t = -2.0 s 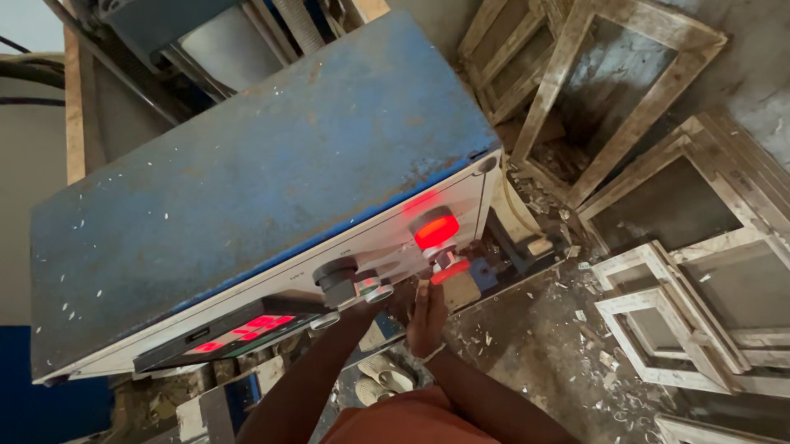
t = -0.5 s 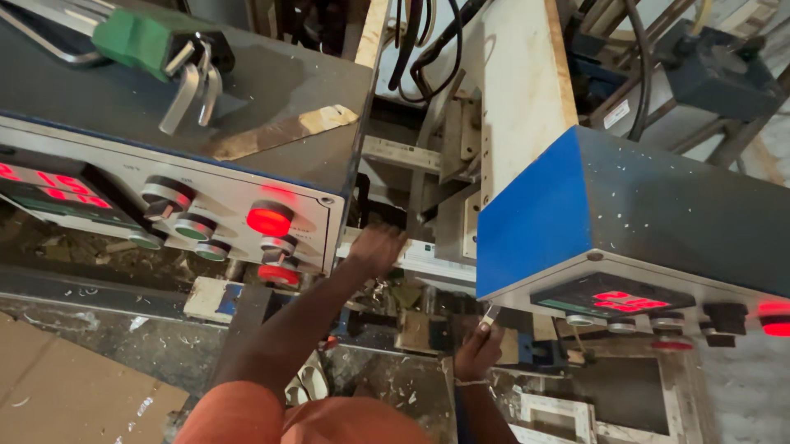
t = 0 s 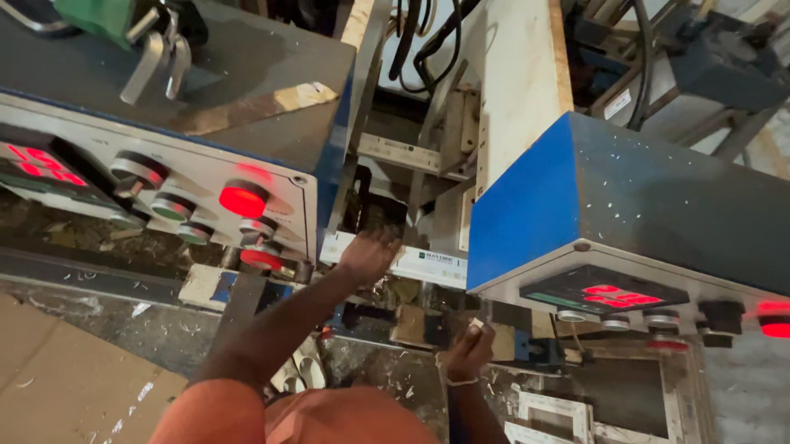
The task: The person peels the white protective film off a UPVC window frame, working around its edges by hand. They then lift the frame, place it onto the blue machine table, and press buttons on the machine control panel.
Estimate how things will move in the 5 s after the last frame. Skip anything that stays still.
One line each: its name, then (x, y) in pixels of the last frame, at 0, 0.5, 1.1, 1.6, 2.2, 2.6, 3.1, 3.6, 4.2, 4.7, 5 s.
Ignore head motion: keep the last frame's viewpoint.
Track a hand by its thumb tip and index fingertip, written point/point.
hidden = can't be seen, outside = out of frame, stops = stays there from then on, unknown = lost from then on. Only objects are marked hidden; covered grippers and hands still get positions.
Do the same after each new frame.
white UPVC window frame with printed film: (405, 207) (414, 200) (384, 308) (372, 323) (345, 350) (268, 372) (242, 380) (239, 384) (245, 374) (243, 370) (243, 367)
small scraper blade with taped handle: (475, 324) (474, 327) (477, 396) (423, 381) (425, 392) (365, 406) (172, 437) outside (165, 441) stops
left hand: (389, 259)/(394, 242) (401, 263)/(408, 241) (402, 373)/(402, 361) (388, 402)/(397, 380) outside/(218, 418) outside (157, 431)/(160, 418) (150, 438)/(152, 431) (144, 437)/(155, 426) outside/(152, 426) (123, 441)/(156, 417)
right hand: (476, 321)/(473, 316) (474, 325)/(471, 318) (483, 389)/(480, 388) (424, 384)/(425, 380) (426, 403)/(429, 400) (363, 414)/(366, 413) outside/(183, 438) outside outside/(176, 443) stops

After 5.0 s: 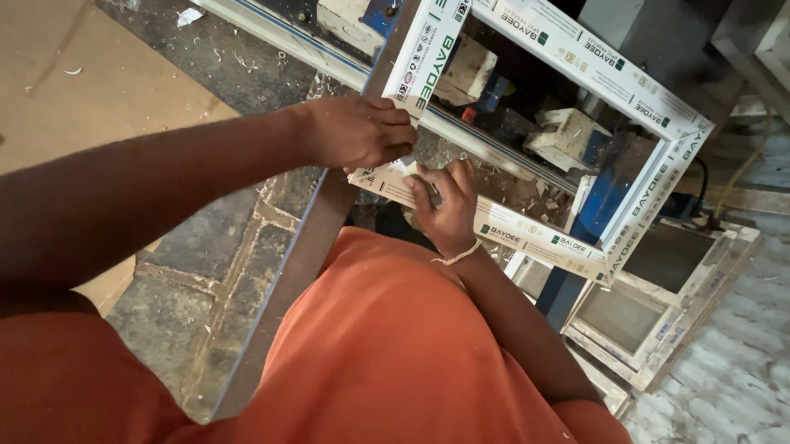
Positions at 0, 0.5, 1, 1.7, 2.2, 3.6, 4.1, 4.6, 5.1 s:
white UPVC window frame with printed film: (532, 117) (541, 110) (541, 107) (541, 103) (537, 105) (536, 101) (502, 125) stops
small scraper blade with taped handle: (412, 170) (408, 167) (413, 168) (408, 167) (404, 170) (378, 166) (371, 175) stops
left hand: (368, 159)/(408, 144) (349, 163)/(404, 140) (340, 171)/(413, 139) (344, 155)/(398, 138) (343, 160)/(392, 140) (260, 152)/(236, 156) (321, 279)/(285, 290) (289, 326)/(278, 341) (280, 357)/(282, 370)
right hand: (407, 178)/(420, 173) (403, 175)/(419, 174) (379, 194)/(415, 159) (377, 186)/(407, 152) (378, 187)/(402, 154) (371, 186)/(390, 149) (403, 193)/(409, 176) (340, 378)/(347, 316) (343, 378)/(341, 345)

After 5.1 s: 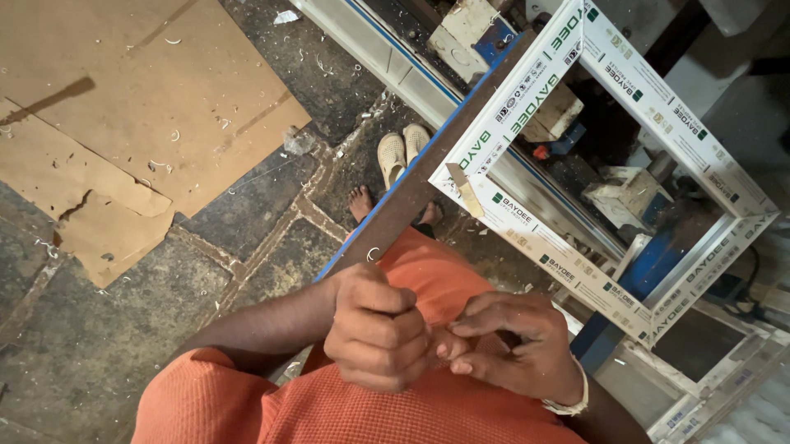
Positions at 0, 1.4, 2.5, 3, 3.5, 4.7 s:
white UPVC window frame with printed film: (605, 170) (605, 170) (605, 170) (630, 176) (639, 175) (642, 172)
small scraper blade with taped handle: (465, 190) (465, 190) (465, 190) (478, 196) (485, 194) (478, 199)
left hand: (433, 325)/(425, 338) (418, 341)/(397, 354) (447, 196)/(444, 158) (461, 177)/(461, 170) (470, 178)/(473, 164) (462, 182)/(469, 166)
right hand: (454, 362)/(458, 332) (459, 359)/(466, 350) (497, 206)/(504, 203) (478, 206)/(489, 196) (483, 208)/(489, 196) (484, 200)/(491, 201)

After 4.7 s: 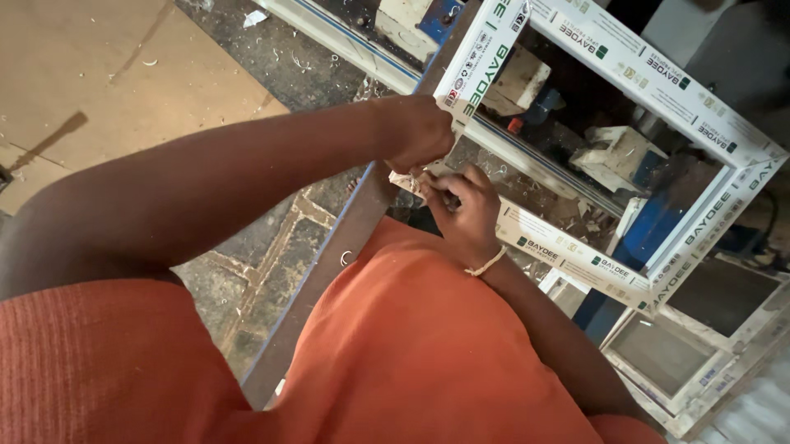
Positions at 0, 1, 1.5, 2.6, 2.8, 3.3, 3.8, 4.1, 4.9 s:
white UPVC window frame with printed film: (589, 136) (611, 141) (617, 145) (602, 142) (604, 143) (609, 142) (630, 156) (627, 165) (614, 154)
small scraper blade with taped handle: (423, 184) (439, 197) (443, 199) (436, 201) (439, 201) (446, 197) (447, 198) (510, 203) (511, 202)
left hand: (408, 168)/(414, 150) (398, 184)/(412, 168) (415, 193)/(429, 173) (431, 174)/(445, 159) (420, 179)/(426, 169) (414, 178)/(417, 168) (427, 181)/(435, 176) (491, 276)/(455, 269) (522, 365)/(468, 347)
right hand: (423, 185)/(432, 186) (422, 198)/(443, 191) (425, 198)/(440, 190) (424, 203)/(437, 193) (424, 203)/(437, 193) (427, 202)/(441, 190) (442, 195)/(453, 188) (498, 205)/(505, 197) (508, 206)/(516, 196)

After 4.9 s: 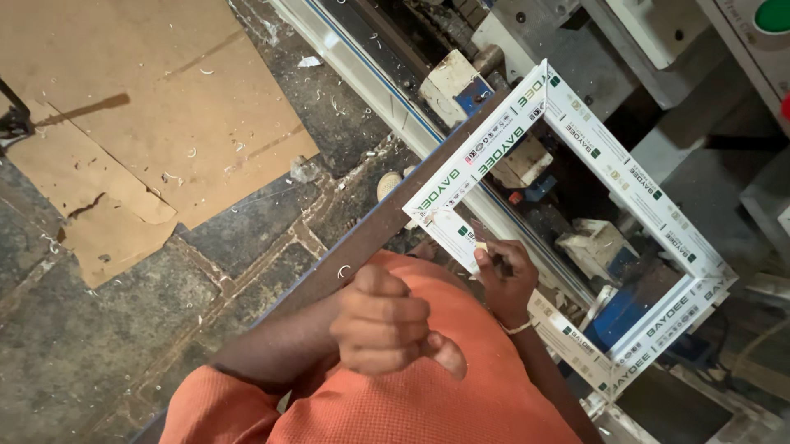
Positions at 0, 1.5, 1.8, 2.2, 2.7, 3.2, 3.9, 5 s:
white UPVC window frame with printed film: (571, 228) (610, 219) (621, 223) (625, 229) (608, 224) (551, 188) (549, 202) (554, 198)
small scraper blade with taped handle: (480, 244) (523, 234) (527, 235) (528, 234) (513, 236) (470, 198) (437, 203) (435, 213)
left hand: (455, 347)/(415, 330) (430, 193)/(435, 190) (432, 190)/(430, 171) (461, 212)/(464, 207) (408, 187)/(411, 170) (399, 210)/(395, 210) (428, 195)/(436, 182) (430, 199)/(438, 157)
right hand: (478, 252)/(487, 247) (524, 244)/(527, 237) (530, 244)/(531, 238) (529, 245)/(530, 239) (512, 243)/(516, 231) (467, 208)/(479, 198) (431, 216)/(440, 210) (425, 223)/(439, 203)

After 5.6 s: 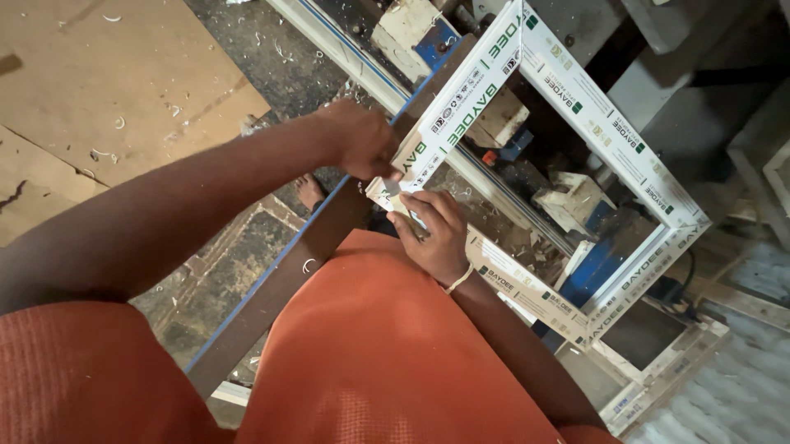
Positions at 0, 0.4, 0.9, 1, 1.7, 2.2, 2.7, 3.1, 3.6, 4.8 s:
white UPVC window frame with printed film: (539, 175) (537, 171) (524, 163) (519, 160) (523, 164) (522, 156) (525, 158) (521, 154) (516, 147) (506, 142)
small scraper blade with taped handle: (400, 202) (397, 199) (375, 206) (382, 195) (389, 196) (390, 195) (393, 198) (391, 198) (368, 204) (386, 193)
left hand: (393, 181)/(373, 161) (389, 175)/(378, 176) (358, 185)/(363, 185) (360, 177)/(368, 180) (382, 179)/(374, 172) (386, 181)/(379, 183) (386, 185)/(374, 178) (383, 182)/(380, 187) (359, 195)/(359, 198) (376, 181)/(368, 179)
right hand: (392, 213)/(402, 196) (391, 212)/(400, 194) (376, 215)/(384, 200) (382, 209)/(392, 193) (393, 207)/(397, 193) (395, 207)/(396, 191) (393, 211)/(401, 201) (391, 209)/(398, 196) (373, 216)/(379, 201) (383, 203)/(388, 190)

